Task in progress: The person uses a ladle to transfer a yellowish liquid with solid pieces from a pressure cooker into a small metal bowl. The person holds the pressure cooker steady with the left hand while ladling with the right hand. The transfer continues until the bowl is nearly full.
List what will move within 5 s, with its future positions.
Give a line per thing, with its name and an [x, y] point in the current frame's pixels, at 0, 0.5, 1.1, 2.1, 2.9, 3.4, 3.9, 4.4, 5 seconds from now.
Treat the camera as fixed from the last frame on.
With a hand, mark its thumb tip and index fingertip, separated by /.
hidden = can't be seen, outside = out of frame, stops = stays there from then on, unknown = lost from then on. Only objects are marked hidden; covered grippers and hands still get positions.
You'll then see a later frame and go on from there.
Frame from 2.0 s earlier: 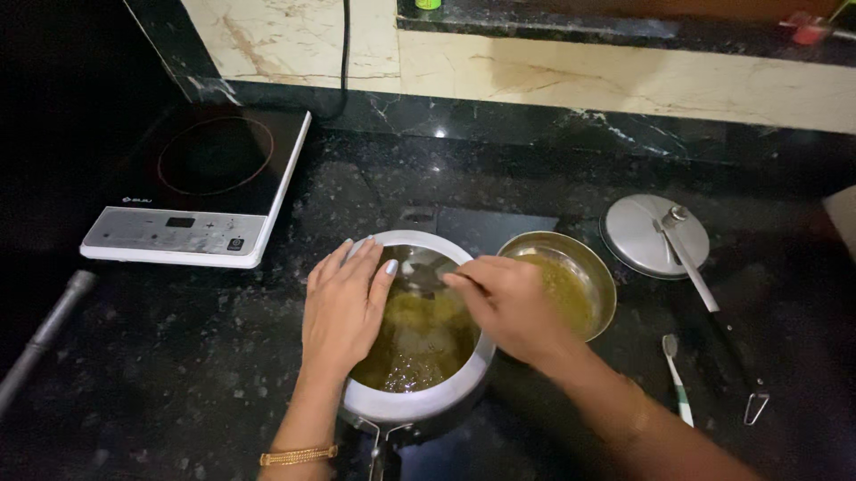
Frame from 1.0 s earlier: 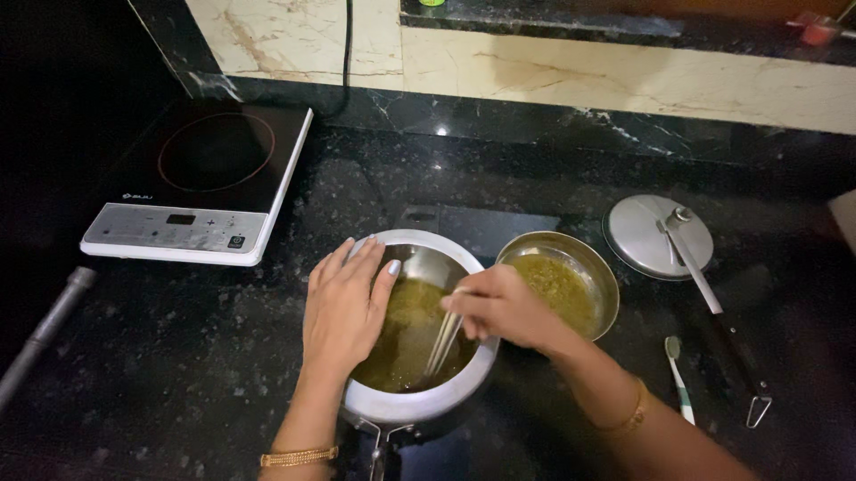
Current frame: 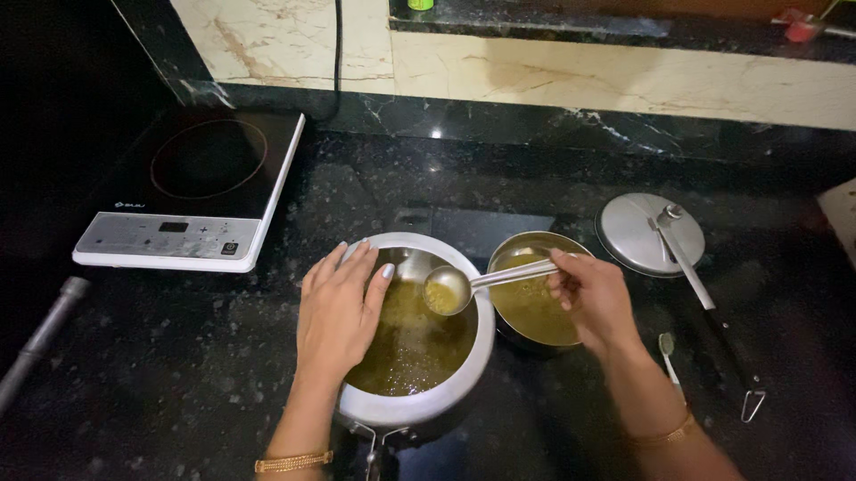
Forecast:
steel ladle: [490, 279] [594, 252] [610, 264] [430, 280] [434, 294] [431, 329] [430, 350] [433, 341] [477, 299]
right hand: [563, 253]/[553, 265] [680, 244]/[666, 254] [665, 270]/[660, 270] [438, 293]/[446, 290] [436, 274]/[451, 275] [429, 315]/[443, 312] [415, 327]/[442, 329] [441, 290]/[454, 308] [528, 255]/[523, 271]

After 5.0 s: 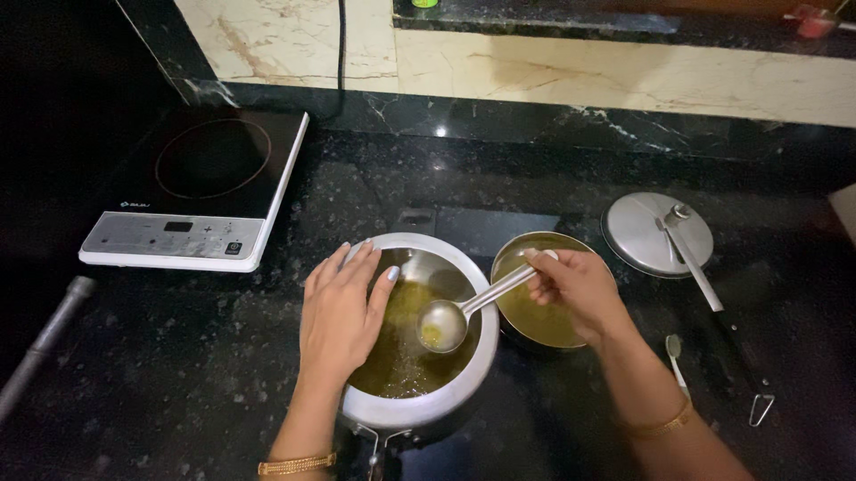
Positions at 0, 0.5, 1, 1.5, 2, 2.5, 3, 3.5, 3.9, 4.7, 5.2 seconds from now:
steel ladle: [481, 299] [495, 295] [560, 267] [627, 296] [619, 292] [609, 275] [462, 287] [422, 277] [444, 302] [417, 362] [438, 336]
right hand: [533, 254]/[528, 271] [552, 256]/[546, 270] [635, 243]/[625, 251] [697, 281]/[688, 290] [661, 279]/[658, 285] [659, 274]/[656, 283] [488, 280]/[493, 283] [428, 289]/[440, 286] [441, 291]/[456, 292] [420, 334]/[435, 355] [493, 286]/[489, 303]

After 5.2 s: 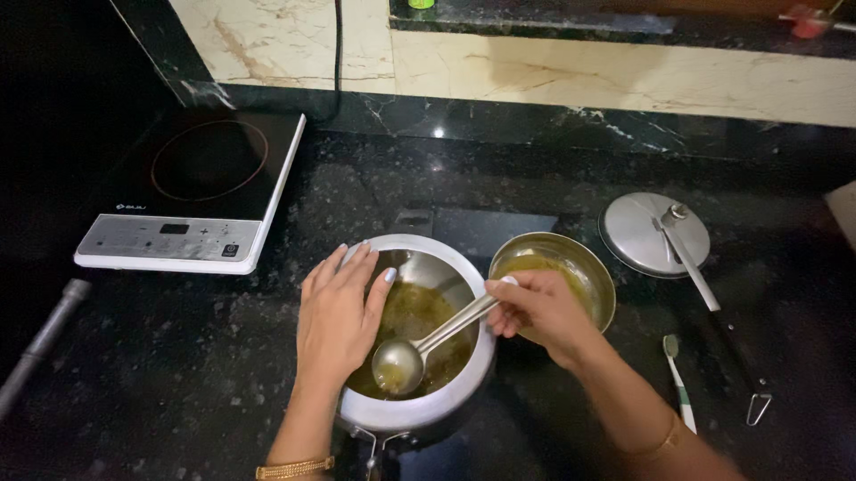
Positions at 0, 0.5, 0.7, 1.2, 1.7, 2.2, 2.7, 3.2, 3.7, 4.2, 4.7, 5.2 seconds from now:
steel ladle: [439, 337] [475, 306] [475, 305] [560, 281] [622, 292] [617, 293] [556, 288] [437, 304] [457, 311] [451, 352] [429, 372] [425, 359]
right hand: [493, 287]/[489, 303] [534, 276]/[525, 290] [535, 277]/[525, 291] [640, 267]/[630, 274] [698, 278]/[684, 289] [658, 293]/[661, 300] [631, 273]/[617, 288] [449, 298]/[459, 296] [458, 296]/[474, 302] [442, 329]/[467, 337] [432, 344]/[448, 364] [480, 308]/[481, 329]

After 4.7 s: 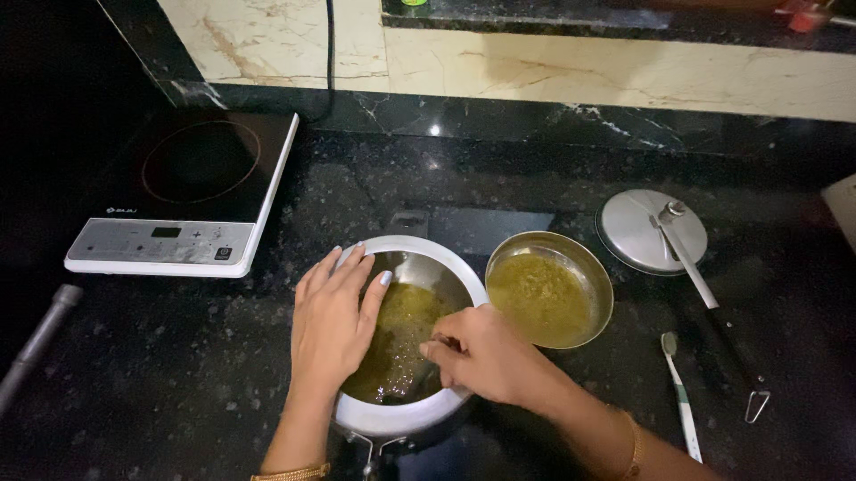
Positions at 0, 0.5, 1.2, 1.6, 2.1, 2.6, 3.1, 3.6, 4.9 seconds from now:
steel ladle: [425, 375] [421, 362] [569, 288] [603, 286] [607, 281] [638, 280] [464, 295] [414, 287] [421, 355]
right hand: [427, 347]/[445, 366] [476, 309]/[478, 331] [648, 278]/[646, 302] [677, 288]/[671, 304] [679, 290]/[665, 296] [687, 289]/[675, 288] [516, 315]/[516, 304] [422, 302]/[429, 294] [430, 317]/[435, 337]

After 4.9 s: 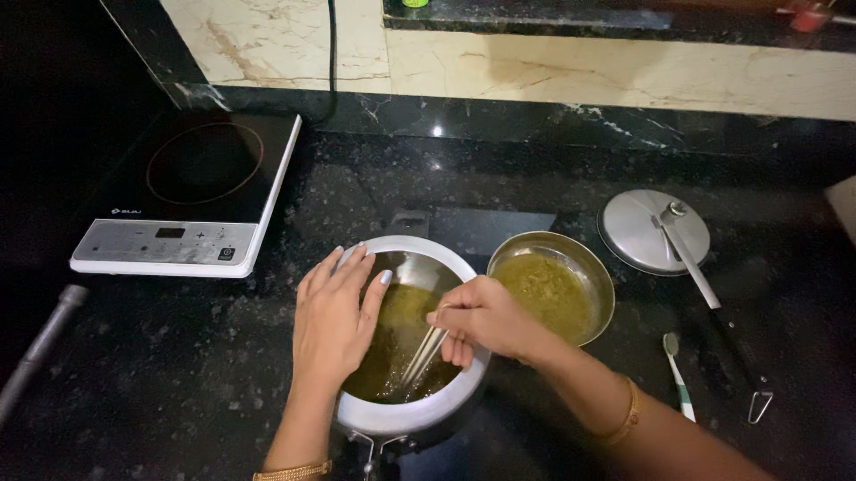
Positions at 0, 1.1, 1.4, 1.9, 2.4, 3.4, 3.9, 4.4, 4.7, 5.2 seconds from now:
steel ladle: [424, 354] [471, 308] [473, 307] [547, 284] [612, 293] [594, 288] [492, 278] [421, 279] [425, 288] [411, 363]
right hand: [433, 316]/[438, 336] [539, 279]/[530, 294] [540, 281]/[530, 295] [622, 278]/[613, 285] [687, 291]/[675, 298] [641, 296]/[635, 293] [573, 271]/[558, 276] [427, 297]/[434, 291] [431, 303]/[443, 300] [417, 336]/[437, 346]

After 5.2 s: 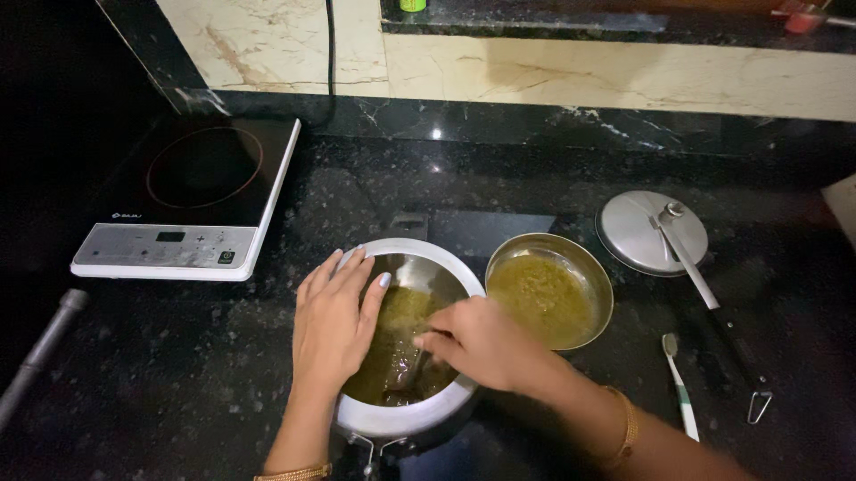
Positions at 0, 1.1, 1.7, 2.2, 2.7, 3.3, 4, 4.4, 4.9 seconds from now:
steel ladle: [412, 366] [455, 313] [491, 309] [509, 296] [604, 274] [599, 286] [523, 294] [433, 310] [422, 299]
right hand: [417, 339]/[438, 349] [529, 280]/[519, 298] [562, 292]/[551, 307] [588, 289]/[572, 295] [688, 284]/[670, 287] [659, 302]/[647, 298] [587, 303]/[575, 304] [451, 311]/[457, 306] [421, 310]/[432, 305]

